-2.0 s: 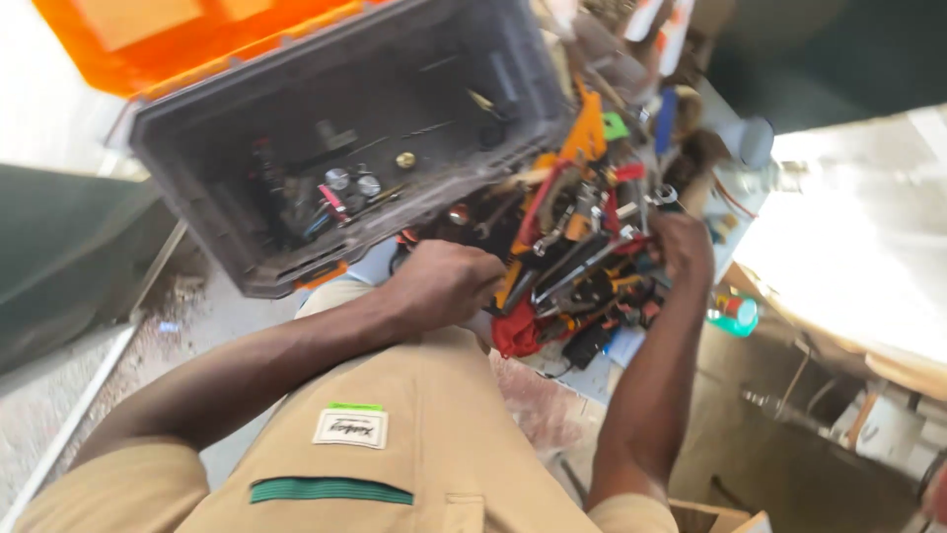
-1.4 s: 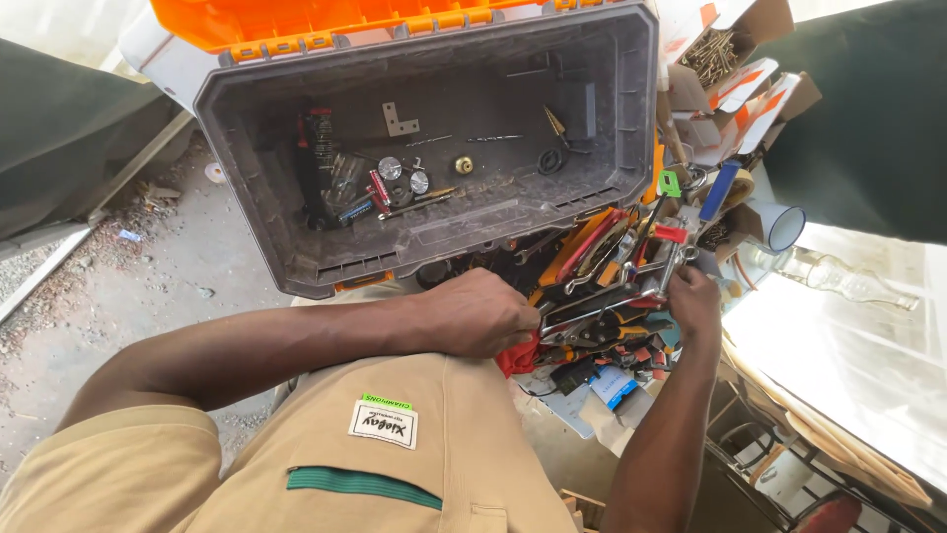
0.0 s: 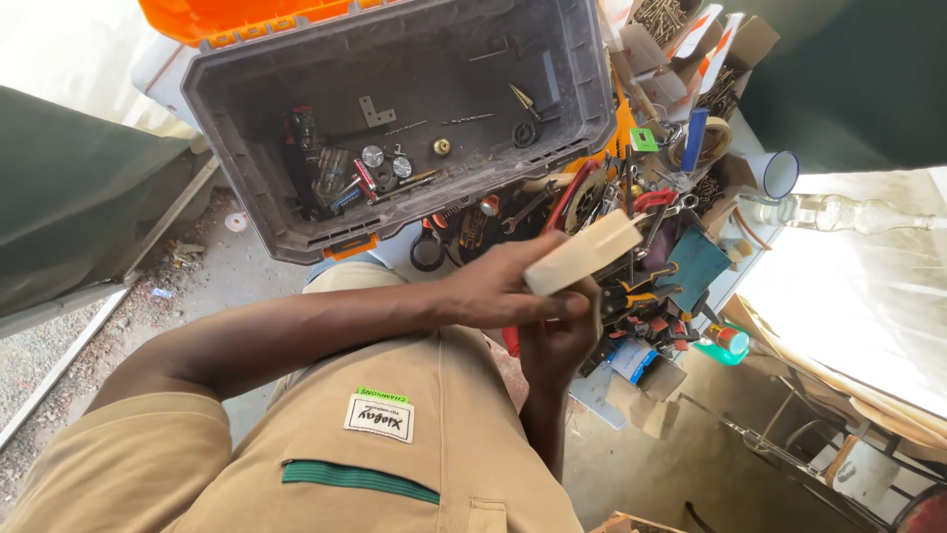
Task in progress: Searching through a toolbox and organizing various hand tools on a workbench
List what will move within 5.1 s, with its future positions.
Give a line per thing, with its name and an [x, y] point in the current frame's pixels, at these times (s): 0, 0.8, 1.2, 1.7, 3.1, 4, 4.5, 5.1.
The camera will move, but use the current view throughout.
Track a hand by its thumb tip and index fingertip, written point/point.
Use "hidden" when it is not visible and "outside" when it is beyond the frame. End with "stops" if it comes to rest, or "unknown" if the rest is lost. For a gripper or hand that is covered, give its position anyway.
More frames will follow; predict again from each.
translucent plastic case cover: [583, 252] [630, 316] [537, 306] [520, 294] [201, 39] [221, 71] [396, 182] [592, 287]
plastic case base with drill bits: hidden [517, 295] [516, 233] [516, 227] [118, 81] [135, 113] [308, 193] [529, 279]
silver twist drill bit: [468, 118] [468, 118] [468, 118] [468, 118] hidden hidden [593, 229] [576, 316]
thin dark drill bit: [405, 127] [405, 127] [405, 127] [405, 127] hidden hidden [638, 249] hidden
left hand: [578, 314]/[591, 262] [545, 328]/[532, 320] [577, 254]/[557, 265] [550, 278]/[540, 242] [202, 78]/[166, 69] [224, 108]/[187, 107] [385, 220]/[359, 197] [559, 302]/[575, 230]
right hand: [532, 297]/[563, 278] [655, 352]/[623, 289] [543, 304]/[527, 276] [526, 288]/[502, 262] [418, 122]/[415, 109] [460, 111]/[470, 113] [600, 230]/[594, 226] [591, 319]/[593, 313]

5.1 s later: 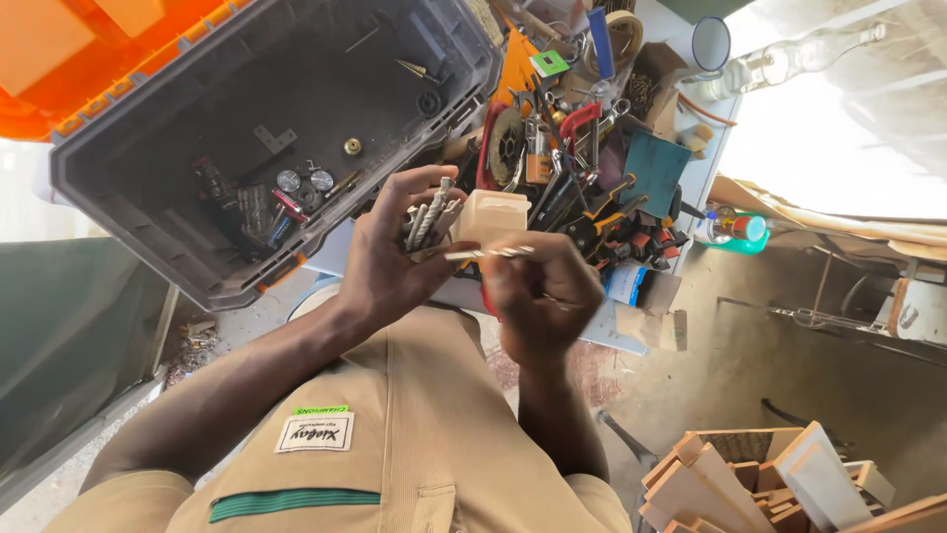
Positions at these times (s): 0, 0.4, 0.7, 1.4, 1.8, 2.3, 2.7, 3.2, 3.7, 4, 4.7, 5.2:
translucent plastic case cover: [493, 219] [495, 210] [498, 202] [467, 196] [479, 203] [488, 215] [440, 193] [244, 135] outside outside outside outside
plastic case base with drill bits: [428, 234] [436, 233] [440, 228] [410, 217] [417, 225] [429, 232] [387, 215] [195, 187] outside outside outside outside
silver twist drill bit: [488, 253] [480, 230] [478, 226] hidden hidden hidden hidden hidden hidden hidden hidden hidden
thin dark drill bit: hidden hidden hidden [562, 237] [514, 256] [463, 251] [400, 223] hidden hidden hidden hidden hidden
left hand: [471, 246]/[449, 170] [476, 241]/[455, 169] [478, 237]/[457, 168] [463, 229]/[430, 166] [471, 234]/[436, 168] [448, 251]/[439, 180] [406, 232]/[380, 159] [246, 179]/[185, 119] outside outside [9, 132]/outside [35, 133]/outside
right hand: [492, 250]/[499, 244] [475, 234]/[485, 234] [473, 227]/[481, 231] [565, 244]/[521, 227] [518, 263]/[505, 230] [425, 254]/[463, 240] [353, 231]/[376, 220] [243, 221]/[231, 176] [259, 226]/[262, 224] [308, 200]/[318, 203] [254, 237]/[226, 213] [351, 112]/[370, 65]

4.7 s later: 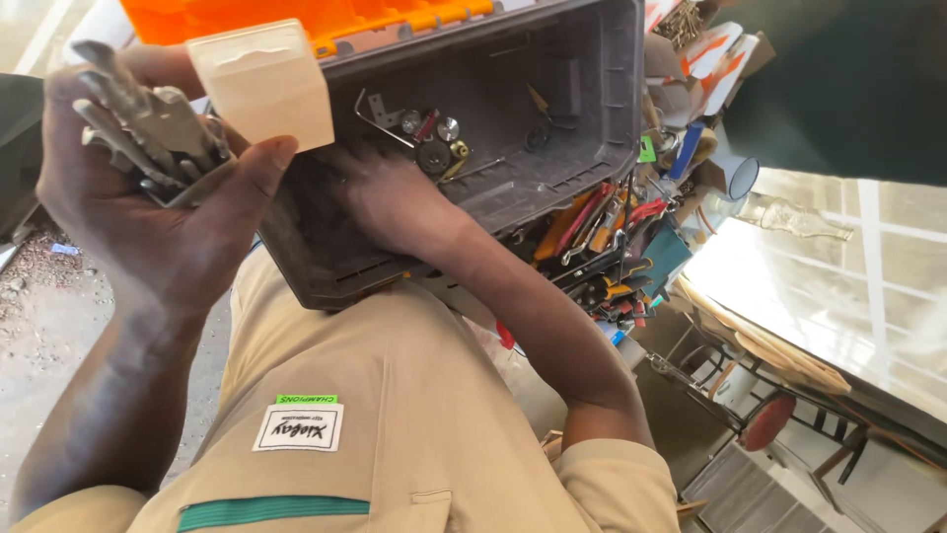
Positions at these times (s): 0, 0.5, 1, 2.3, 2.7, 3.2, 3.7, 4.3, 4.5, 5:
translucent plastic case cover: [263, 89] [284, 94] [350, 129] [593, 307] [562, 322] [519, 314] [493, 305] [508, 321] [519, 327] [599, 289]
plastic case base with drill bits: [180, 160] [199, 158] [262, 162] [485, 322] [489, 342] [470, 368] [460, 368] [474, 374] [486, 378] [536, 329]
left hand: [285, 132]/[179, 89] [306, 139]/[215, 100] [356, 183]/[296, 122] [553, 373]/[540, 328] [551, 399]/[551, 340] [520, 302]/[547, 315] [514, 272]/[528, 326] [576, 284]/[575, 272] [594, 312]/[592, 295] [603, 307]/[592, 271]
right hand: [345, 219]/[319, 180] [490, 135]/[518, 90] [462, 120]/[453, 95] [640, 347]/[651, 278] [598, 347]/[612, 287] [547, 337]/[558, 292] [523, 312]/[528, 282] [535, 344]/[536, 289] [540, 343]/[536, 293] [609, 319]/[638, 282]

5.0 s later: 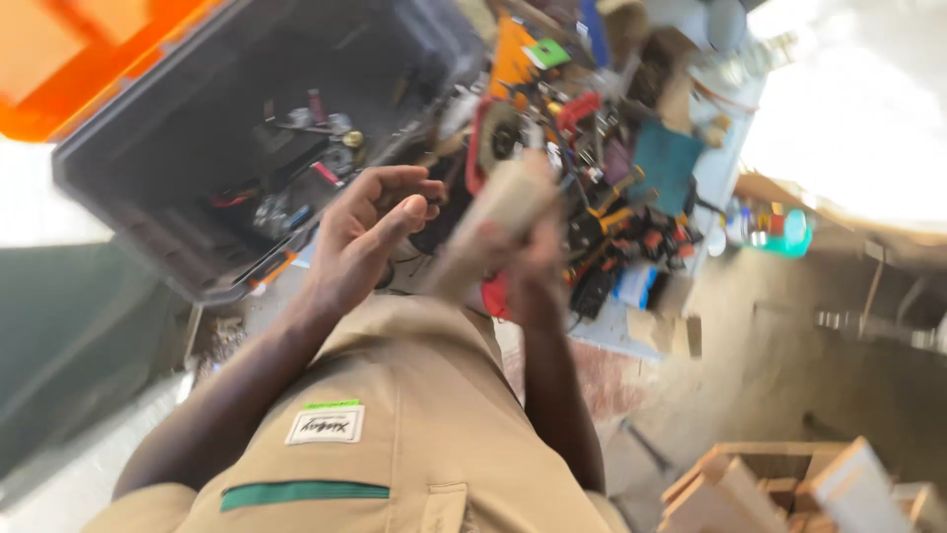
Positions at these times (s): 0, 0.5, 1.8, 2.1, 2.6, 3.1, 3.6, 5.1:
translucent plastic case cover: [507, 207] [610, 160] [614, 172] stops
plastic case base with drill bits: [453, 274] [591, 211] hidden [579, 214] stops
long thin black file: hidden [271, 122] hidden [490, 141] hidden hidden hidden hidden
left hand: [411, 197]/[415, 173] [250, 127]/[239, 112] [340, 132]/[352, 109] [380, 93]/[370, 77] [355, 124]/[360, 114] [457, 167]/[439, 161] [376, 149]/[329, 161] [367, 164]/[356, 178]
right hand: [492, 224]/[529, 177] [608, 152]/[637, 139] [537, 157]/[516, 161] [426, 162]/[416, 212] [453, 201]/[443, 232] [475, 211]/[461, 236] [459, 253]/[460, 280] [683, 256]/[689, 251]

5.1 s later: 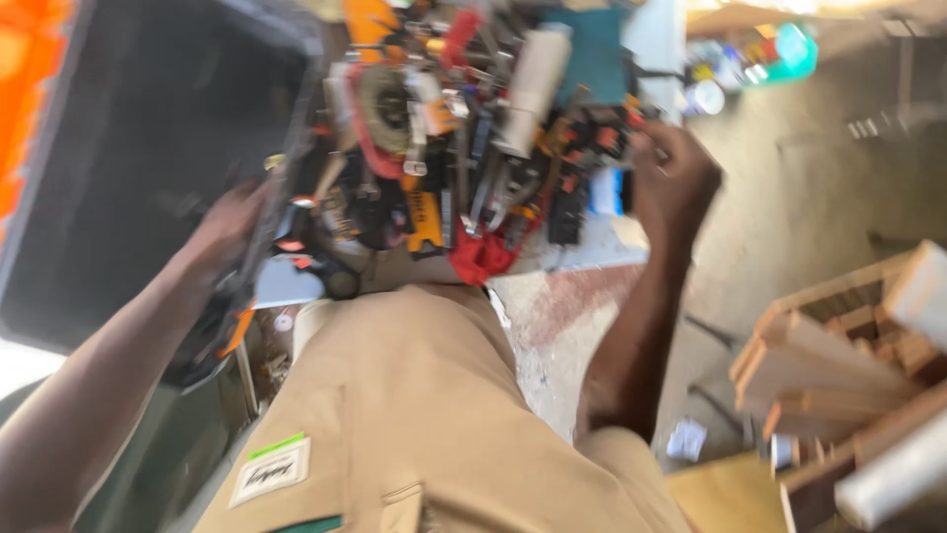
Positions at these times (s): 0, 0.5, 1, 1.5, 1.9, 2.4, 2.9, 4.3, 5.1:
L-shaped hex key: hidden hidden [110, 220] [207, 189] hidden hidden hidden hidden hidden
brass step drill bit: hidden [290, 91] [290, 91] [290, 91] [290, 91] [290, 91] [290, 91] [290, 91] [263, 66]
dark round disc: hidden hidden [377, 225] [415, 71] hidden hidden hidden hidden hidden
left hand: [278, 182]/[284, 198] [240, 133]/[270, 162] [241, 145]/[332, 143] [211, 197]/[190, 186] [239, 195]/[236, 196] [217, 172]/[223, 173] [370, 148]/[354, 117] [237, 110]/[233, 119] [272, 80]/[279, 94]
right hand: [637, 142]/[642, 133] [553, 155]/[552, 161] [379, 163]/[346, 195] [397, 66]/[397, 51] [371, 90]/[380, 56] [452, 130]/[457, 126] [370, 154]/[364, 170] [457, 140]/[464, 136] [452, 139]/[457, 141]

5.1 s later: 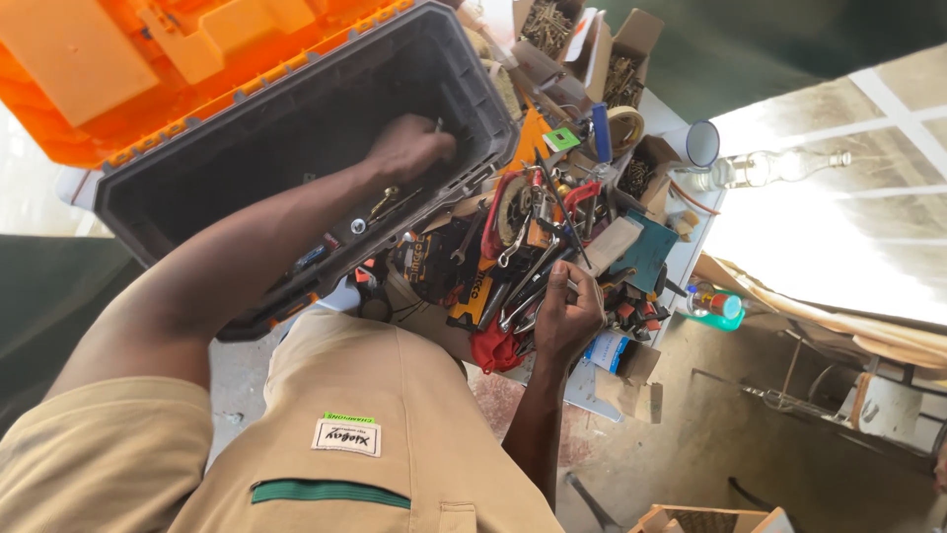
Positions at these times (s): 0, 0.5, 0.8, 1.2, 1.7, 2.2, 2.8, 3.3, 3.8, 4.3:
clear and red packet of bits: [289, 253] [289, 253] [289, 253] [289, 253] [289, 253] [292, 253] [296, 252] [489, 265] [513, 264] [518, 142]
left hand: [454, 149]/[441, 155] [543, 98]/[548, 90] [512, 98]/[553, 95] [324, 224]/[299, 198] [321, 242]/[314, 235] [335, 269]/[335, 253] [330, 272]/[331, 254] [507, 247]/[519, 231] [541, 231]/[536, 209] [333, 202]/[325, 194]
right hand: [564, 264]/[562, 266] [561, 272]/[560, 267] [556, 291]/[553, 290] [539, 270]/[538, 267] [482, 256]/[481, 256] [495, 266]/[495, 266] [503, 272]/[500, 272] [530, 250]/[499, 225] [539, 235]/[522, 213] [517, 161]/[532, 104]

